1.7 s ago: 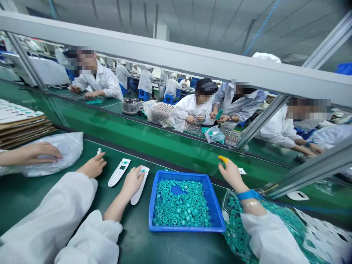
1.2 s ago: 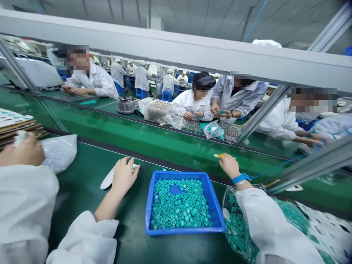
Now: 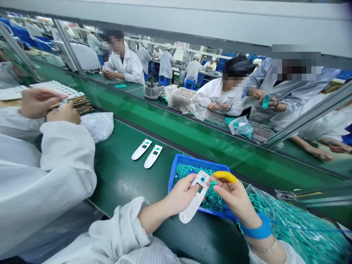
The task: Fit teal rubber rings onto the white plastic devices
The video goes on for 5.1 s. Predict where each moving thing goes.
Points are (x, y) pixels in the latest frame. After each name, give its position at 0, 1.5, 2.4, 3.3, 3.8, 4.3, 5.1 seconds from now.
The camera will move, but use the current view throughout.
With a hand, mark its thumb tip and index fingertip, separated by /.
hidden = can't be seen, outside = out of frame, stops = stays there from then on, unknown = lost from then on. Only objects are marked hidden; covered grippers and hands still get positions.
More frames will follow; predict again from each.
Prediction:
white plastic device shell: (195, 197) (190, 196) (193, 187) (193, 187) (166, 169) (164, 169) (160, 169)
white plastic device shell: outside outside outside outside (275, 169) (228, 147) (178, 173)
teal rubber ring: (212, 184) (198, 180) (197, 182) (196, 181) (168, 162) (167, 161) (163, 160)
left hand: (203, 186)/(205, 182) (200, 183)/(201, 178) (193, 185)/(199, 176) (187, 179)/(192, 172) (170, 162)/(168, 158) (178, 157)/(180, 156) (185, 165)/(185, 162)
right hand: (215, 186)/(211, 176) (204, 181)/(203, 171) (200, 181)/(193, 174) (199, 184)/(193, 174) unknown

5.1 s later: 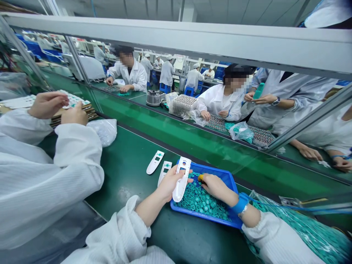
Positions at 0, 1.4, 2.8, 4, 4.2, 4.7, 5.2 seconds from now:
white plastic device shell: (181, 179) (182, 205) (186, 209) (193, 197) (201, 197) (217, 191) (221, 185)
teal rubber ring: hidden (188, 186) (195, 190) (199, 187) (202, 190) (200, 194) (201, 193)
left hand: (188, 171)/(188, 168) (196, 192)/(199, 182) (205, 195)/(205, 190) (199, 186)/(204, 183) (198, 190)/(202, 184) (195, 194)/(201, 189) (195, 196)/(203, 185)
right hand: (198, 183)/(198, 180) (196, 186)/(193, 184) (201, 191)/(200, 192) (204, 189)/(200, 179) (203, 188)/(198, 180) (207, 195)/(202, 186) (207, 194)/(200, 187)

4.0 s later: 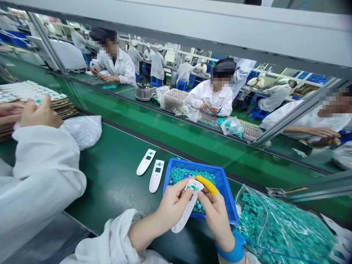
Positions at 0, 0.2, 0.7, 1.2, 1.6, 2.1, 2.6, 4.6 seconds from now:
white plastic device shell: (186, 206) (190, 207) (191, 203) (193, 201) (194, 201) (189, 198) (153, 173) hidden
teal rubber ring: (194, 188) (196, 191) (194, 195) (195, 194) (196, 193) (194, 182) (157, 158) hidden
left hand: (193, 187)/(199, 183) (192, 191)/(196, 184) (189, 195)/(195, 189) (190, 197)/(197, 185) (191, 196)/(197, 186) (191, 180)/(195, 174) (155, 159)/(158, 155) (144, 158)/(141, 149)
right hand: (198, 190)/(194, 179) (198, 190)/(192, 181) (201, 197)/(196, 186) (201, 195)/(195, 187) (203, 193)/(196, 186) (204, 187)/(204, 174) (212, 185)/(212, 173) (243, 199)/(244, 196)

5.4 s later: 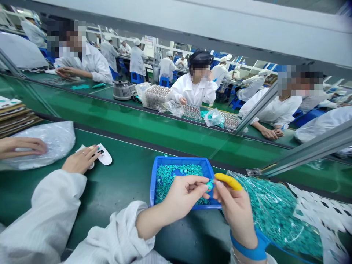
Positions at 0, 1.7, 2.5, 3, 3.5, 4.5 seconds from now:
teal rubber button ring: (210, 186) hidden hidden (186, 182) (185, 185) hidden
teal rubber button ring: hidden hidden hidden (206, 172) (201, 178) hidden
left hand: (209, 186)/(212, 183) (117, 128)/(129, 120) unknown

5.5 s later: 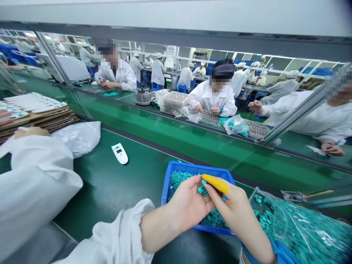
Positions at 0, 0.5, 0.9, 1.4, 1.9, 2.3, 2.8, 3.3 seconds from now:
teal rubber button ring: (201, 190) (217, 188) (221, 192) (221, 195) (201, 185) (202, 186) (205, 185) (209, 190)
teal rubber button ring: (204, 183) (222, 185) (228, 201) (229, 203) (204, 189) (227, 190) (225, 190) (227, 195)
left hand: (201, 176)/(207, 176) (221, 188)/(216, 184) (220, 192)/(212, 186) (223, 197)/(212, 192) (199, 173)/(207, 174) (201, 179)/(210, 175) (213, 190)/(210, 173) (219, 199)/(222, 173)
right hand: (207, 185)/(200, 180) (221, 188)/(218, 182) (220, 195)/(218, 189) (220, 200)/(220, 196) (210, 194)/(207, 184) (228, 191)/(230, 192) (226, 192)/(228, 191) (224, 194)/(225, 193)

